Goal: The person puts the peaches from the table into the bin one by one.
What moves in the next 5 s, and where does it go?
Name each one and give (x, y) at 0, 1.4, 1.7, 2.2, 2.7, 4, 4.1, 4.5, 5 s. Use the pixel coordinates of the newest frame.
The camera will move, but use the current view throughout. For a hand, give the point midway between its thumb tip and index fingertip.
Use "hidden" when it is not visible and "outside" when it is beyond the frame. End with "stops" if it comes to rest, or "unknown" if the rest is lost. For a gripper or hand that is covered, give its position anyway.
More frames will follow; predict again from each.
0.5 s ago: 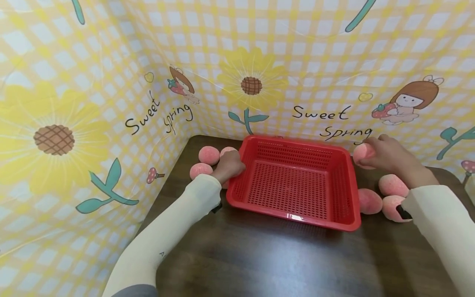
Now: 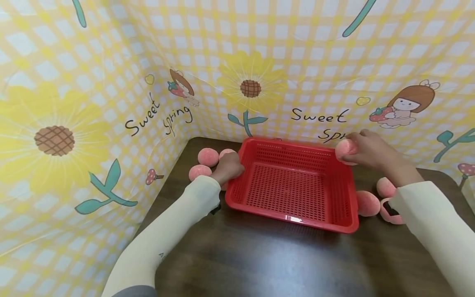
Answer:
pink peach: (347, 151) (290, 154) (282, 153) (271, 159) (263, 161) (258, 164) stops
right hand: (333, 148) (277, 151) (270, 152) (259, 157) (251, 159) (249, 161) (249, 161) (252, 157) (263, 152)

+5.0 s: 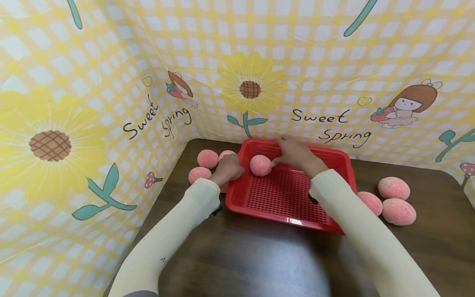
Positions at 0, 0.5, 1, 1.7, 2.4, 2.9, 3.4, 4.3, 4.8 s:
pink peach: (370, 204) (370, 204) (370, 204) (370, 204) (370, 204) (367, 204) (367, 204) (372, 185) (371, 173)
right hand: (264, 153) (283, 153) (307, 156) (338, 168) (353, 194) (344, 205) (343, 203) (356, 187) (354, 171)

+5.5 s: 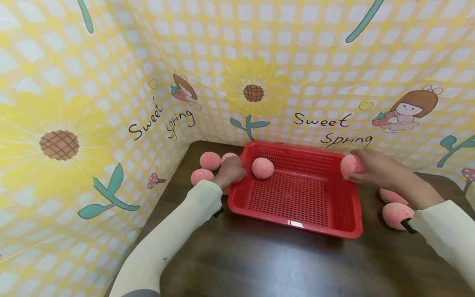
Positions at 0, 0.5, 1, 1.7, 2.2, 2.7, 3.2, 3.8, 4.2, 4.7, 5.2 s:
pink peach: (353, 167) (337, 160) (326, 157) (310, 154) (299, 156) (289, 162) (284, 166) (282, 170) stops
right hand: (335, 165) (321, 158) (311, 155) (297, 153) (286, 156) (276, 162) (272, 166) (270, 169) stops

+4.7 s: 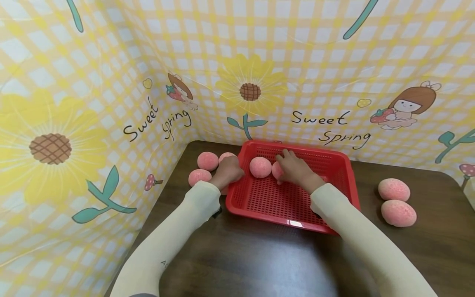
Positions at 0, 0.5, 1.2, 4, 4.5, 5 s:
right hand: (268, 170) (269, 169) (286, 156) unknown

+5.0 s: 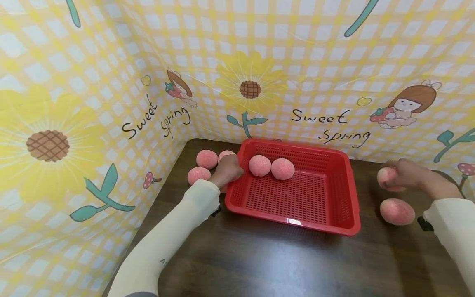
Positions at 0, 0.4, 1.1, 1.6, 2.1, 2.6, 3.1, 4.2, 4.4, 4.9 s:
pale pink peach: hidden (385, 167) (376, 159) (364, 154) (352, 150) (338, 152) (327, 153) (311, 160) (309, 161) (305, 164)

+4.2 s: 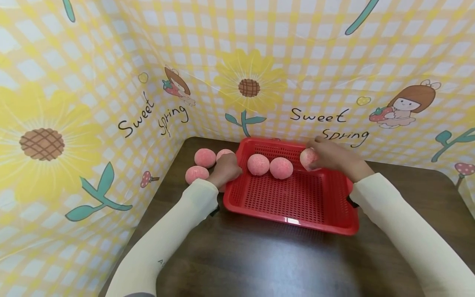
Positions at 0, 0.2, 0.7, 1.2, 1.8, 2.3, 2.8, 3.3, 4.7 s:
pale pink peach: (310, 159) (308, 160) (304, 164) (305, 167) (303, 171) stops
right hand: (296, 157) (294, 159) (292, 164) (293, 168) (291, 170) (289, 173) (289, 172) (291, 171) (299, 161)

